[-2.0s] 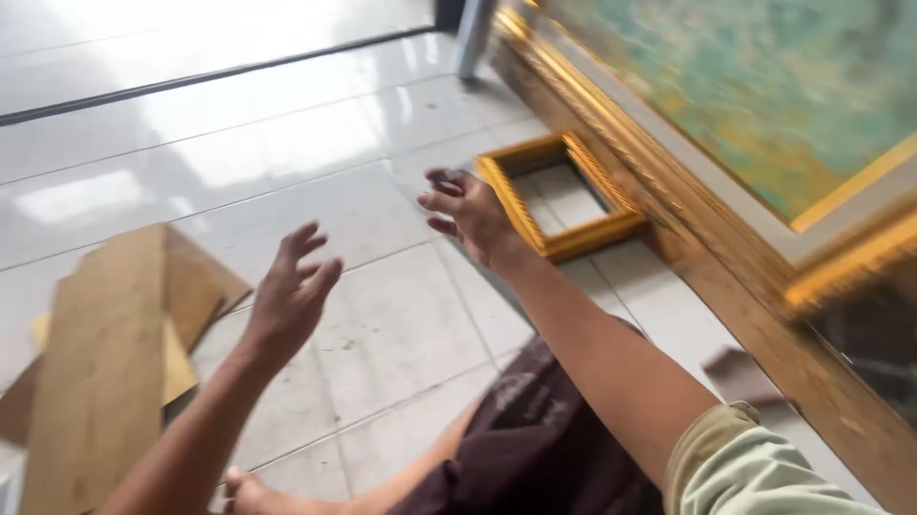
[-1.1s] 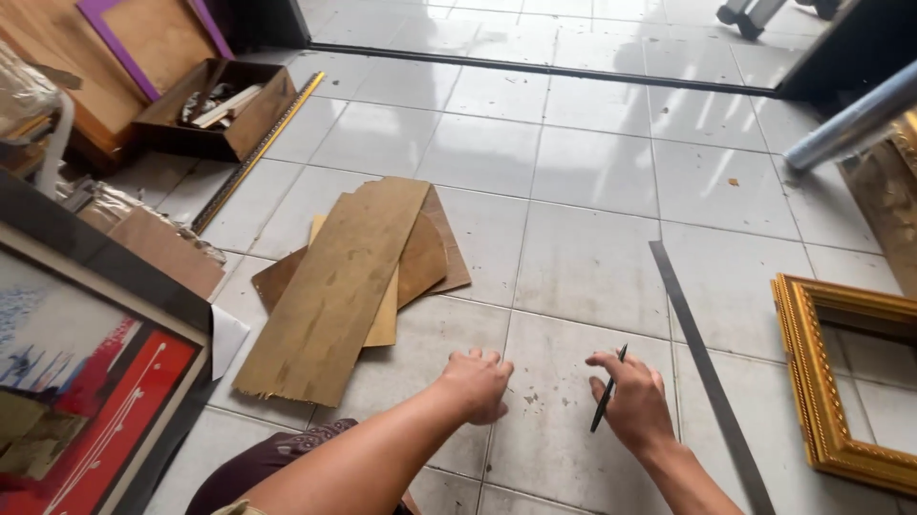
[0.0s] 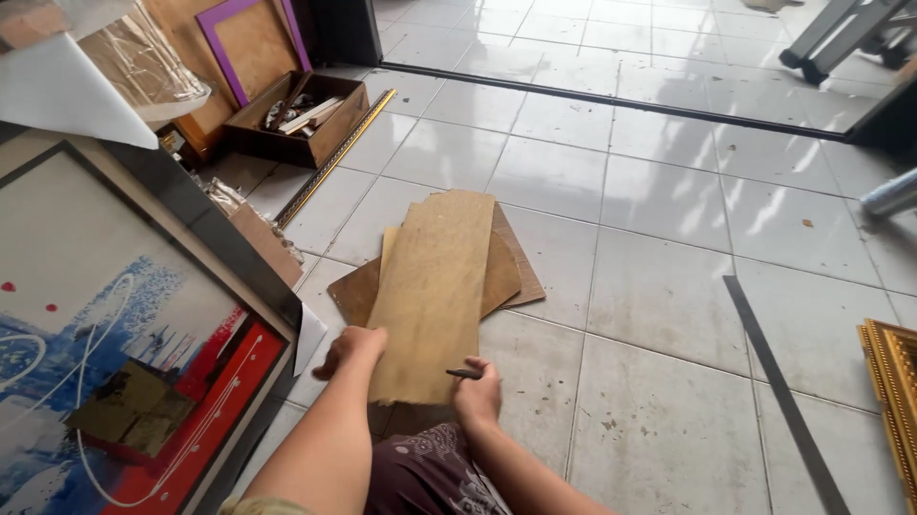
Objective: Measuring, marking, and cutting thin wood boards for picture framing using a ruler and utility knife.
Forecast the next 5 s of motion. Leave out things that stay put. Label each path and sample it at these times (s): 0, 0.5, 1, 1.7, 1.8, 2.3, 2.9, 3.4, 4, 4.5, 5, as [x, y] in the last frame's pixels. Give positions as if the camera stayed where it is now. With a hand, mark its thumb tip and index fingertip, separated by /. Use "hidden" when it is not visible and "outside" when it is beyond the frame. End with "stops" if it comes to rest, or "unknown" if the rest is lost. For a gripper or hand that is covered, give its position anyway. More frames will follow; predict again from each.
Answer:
long plywood board: [434, 293] [598, 345] [585, 402] [524, 337] stops
long steel ruler: [781, 393] [781, 393] [781, 393] [800, 438] [782, 427] [671, 287] [639, 336] [645, 360] [659, 371] stops
black pen: [466, 373] [738, 382] [765, 409] [801, 483] [785, 445] [665, 247] [690, 363] [745, 440] [764, 453] stops
red utility knife: hidden hidden hidden hidden hidden hidden hidden hidden outside outside [784, 412]
left hand: [377, 335]/[358, 348] [554, 385]/[532, 402] [576, 485]/[650, 424] [561, 393]/[573, 341] [559, 391]/[574, 340] [713, 424]/[694, 398] [644, 377]/[626, 341] [656, 381]/[637, 370] outside outside [549, 377]/[562, 321]
right hand: [463, 378]/[468, 362] [730, 383]/[721, 381] [761, 403]/[746, 389] [800, 498]/[822, 492] [790, 449]/[794, 445] [650, 251]/[666, 244] [690, 371]/[691, 360] [758, 462]/[768, 431] outside outside [678, 414]/[705, 411]

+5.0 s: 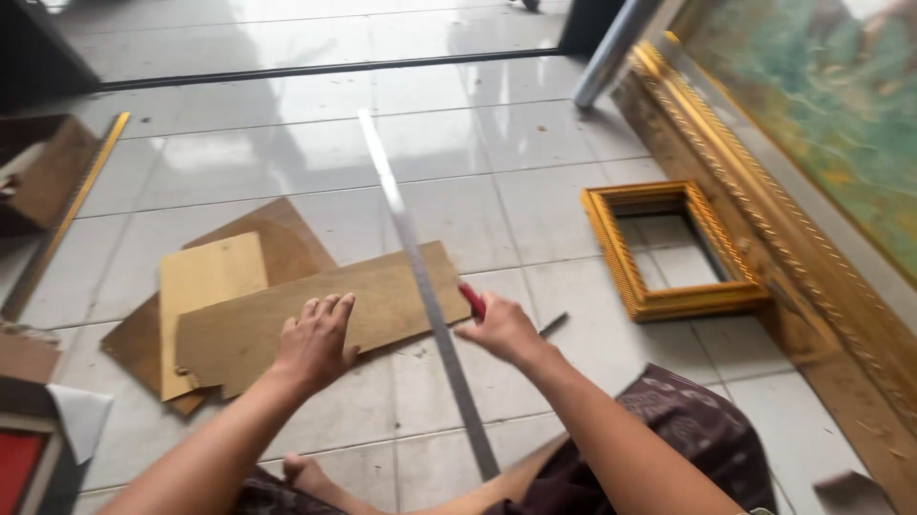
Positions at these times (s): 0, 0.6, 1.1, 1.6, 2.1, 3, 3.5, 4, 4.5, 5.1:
long plywood board: [322, 318] [322, 318] [322, 318] [322, 318] [322, 318] [322, 318] [317, 325] [343, 296] [398, 233] [459, 245]
long steel ruler: [433, 308] [428, 290] [414, 280] [422, 278] [420, 277] [429, 277] [431, 276] [424, 254] [390, 241] [401, 283]
red utility knife: [473, 300] [441, 326] [423, 319] [425, 315] [429, 317] [445, 311] [439, 310] [418, 250] [390, 272] [394, 335]
left hand: [353, 350]/[348, 296] [413, 342]/[405, 307] [420, 303]/[404, 288] [429, 300]/[412, 265] [432, 303]/[415, 267] [441, 298]/[425, 265] [419, 297]/[380, 249] [344, 186]/[345, 197] [329, 275]/[340, 275] [375, 323]/[361, 297]
right hand: [453, 334]/[477, 322] [454, 366]/[461, 338] [440, 366]/[447, 332] [442, 364]/[451, 334] [444, 364]/[451, 334] [455, 359]/[465, 330] [460, 362]/[467, 321] [431, 307]/[433, 296] [417, 325]/[418, 307] [422, 374]/[435, 335]

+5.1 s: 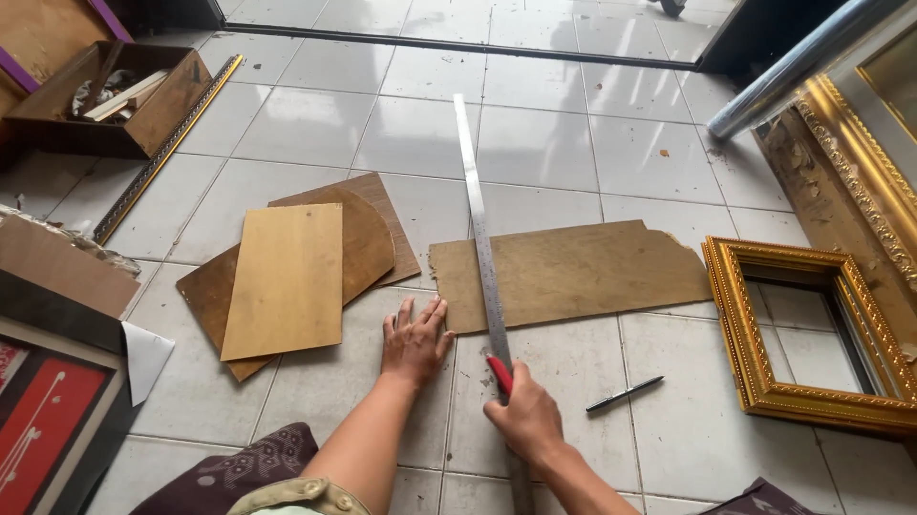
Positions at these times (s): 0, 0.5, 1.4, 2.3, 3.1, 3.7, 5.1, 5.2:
long steel ruler: [490, 298] [450, 293] [453, 295] [448, 295] [449, 295] [448, 288] stops
red utility knife: [500, 375] [470, 377] [462, 388] [462, 387] [462, 387] [492, 367] [498, 355] [499, 356]
left hand: [452, 333]/[442, 301] [448, 325]/[439, 282] [452, 327]/[442, 275] [446, 311]/[438, 273] [451, 319]/[437, 273] [457, 346]/[437, 280] stops
right hand: [497, 406]/[516, 364] [470, 412]/[483, 360] [464, 412]/[476, 363] [466, 408]/[478, 357] [465, 409]/[478, 359] [490, 348]/[476, 342] [503, 339]/[495, 321] [501, 337]/[499, 326]

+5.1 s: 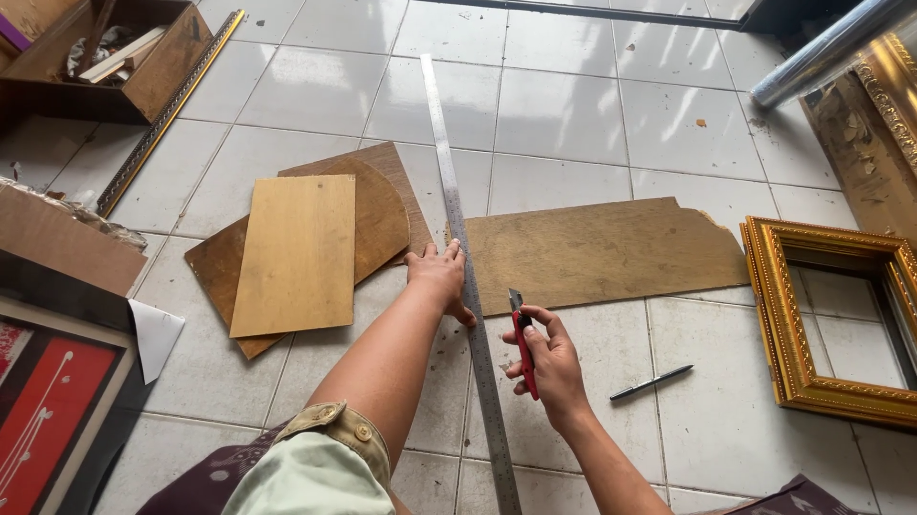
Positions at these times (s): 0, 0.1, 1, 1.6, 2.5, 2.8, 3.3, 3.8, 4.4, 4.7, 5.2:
red utility knife: [524, 343] [526, 344] [510, 250] [475, 223] [475, 224] [481, 259] [494, 326] [527, 258] [472, 218] [471, 218] [490, 298]
left hand: [475, 332]/[456, 258] [475, 332]/[456, 258] [479, 321]/[463, 253] [472, 316]/[464, 250] [467, 305]/[466, 246] [468, 304]/[465, 244] [469, 302]/[463, 242] [464, 309]/[461, 249] [458, 294]/[464, 246] [461, 299]/[463, 245] [471, 303]/[463, 242]
right hand: [531, 327]/[521, 307] [528, 325]/[525, 312] [503, 256]/[505, 261] [474, 250]/[490, 249] [472, 260]/[491, 245] [482, 298]/[497, 282] [499, 353]/[510, 349] [517, 263]/[516, 278] [466, 224]/[480, 240] [470, 223]/[481, 242] [486, 309]/[501, 329]

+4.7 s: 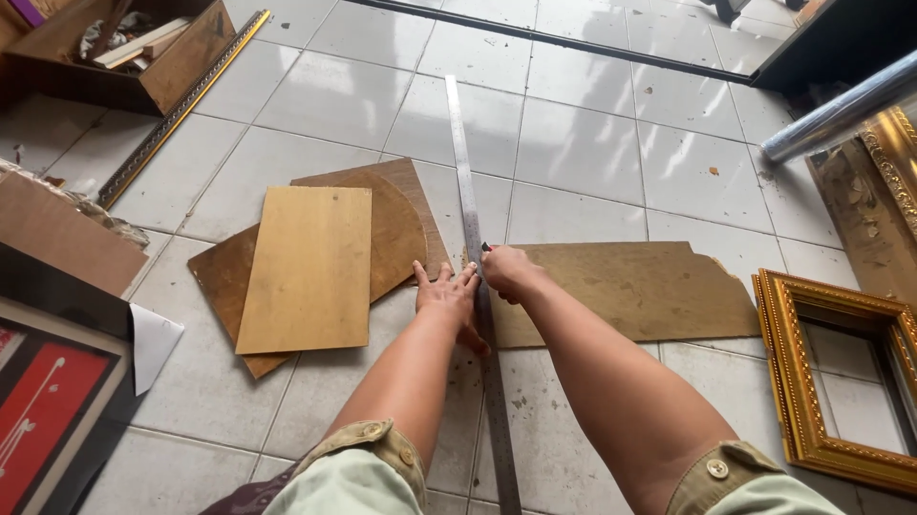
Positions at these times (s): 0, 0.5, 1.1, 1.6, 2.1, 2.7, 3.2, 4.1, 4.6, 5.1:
long steel ruler: [480, 289] [480, 289] [480, 289] [480, 289] [480, 289] [477, 336] [485, 337] [488, 375] stops
red utility knife: [487, 250] [505, 337] [529, 287] [488, 251] [517, 389] [508, 452] [603, 377] [607, 351] [598, 360] [586, 367]
narrow plywood strip: hidden hidden hidden hidden hidden hidden hidden [483, 286] [493, 290] [415, 233]
left hand: [473, 335]/[478, 278] [483, 340]/[478, 275] [483, 339]/[478, 276] [474, 334]/[478, 277] [473, 335]/[474, 270] [480, 376]/[463, 354] [502, 366]/[479, 329] [506, 330]/[478, 324] [503, 304]/[506, 299] [444, 265]/[434, 269]
right hand: [487, 255]/[495, 275] [502, 350]/[512, 371] [521, 293]/[532, 310] [493, 255]/[497, 279] [518, 397]/[531, 410] [491, 501]/[515, 457] [579, 377]/[578, 369] [587, 369]/[601, 349] [592, 381]/[589, 373] [588, 388]/[592, 359]

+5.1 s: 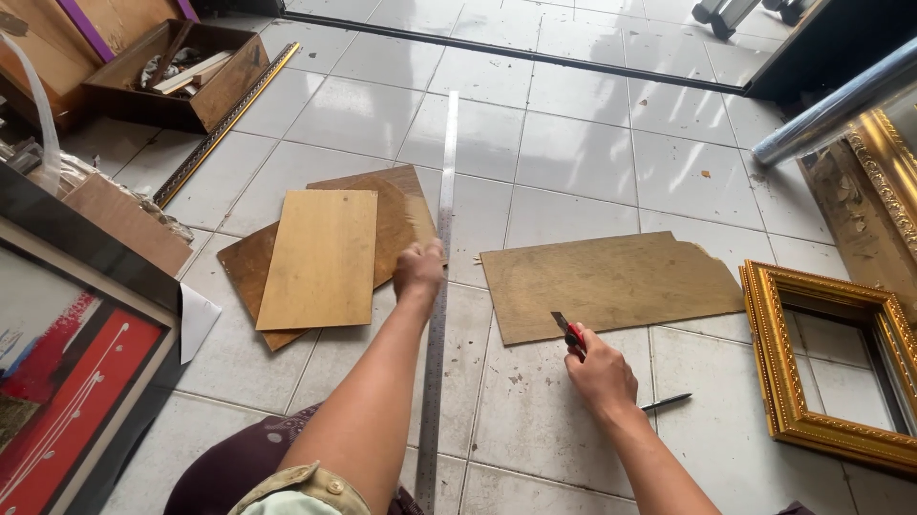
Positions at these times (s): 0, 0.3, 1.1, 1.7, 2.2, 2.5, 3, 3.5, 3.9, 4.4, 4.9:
long plywood board: [609, 285] [609, 285] [609, 285] [605, 280] [548, 203] [622, 15] [468, 302] [433, 308] [433, 308] [433, 308] [424, 322]
red utility knife: [572, 338] [565, 342] [558, 347] [568, 338] [610, 163] [768, 18] [509, 371] [574, 425] [585, 362] [579, 391] [589, 411]
narrow plywood strip: [420, 222] [465, 226] [429, 61] stops
left hand: [444, 247]/[436, 253] [474, 248]/[473, 252] [516, 300]/[484, 305] [514, 308]/[484, 312] [445, 168]/[462, 147] outside [536, 298]/[531, 255] [514, 323]/[502, 295] [549, 357]/[529, 307] [551, 355]/[531, 306] [501, 339]/[487, 260]
right hand: [573, 355]/[578, 332] [568, 362]/[574, 330] [558, 364]/[567, 334] [570, 359]/[568, 344] [596, 183]/[614, 173] [695, 45]/[715, 66] [516, 345]/[516, 359] [580, 405]/[569, 399] [589, 384]/[590, 389] [587, 415]/[589, 414] [587, 403]/[573, 403]

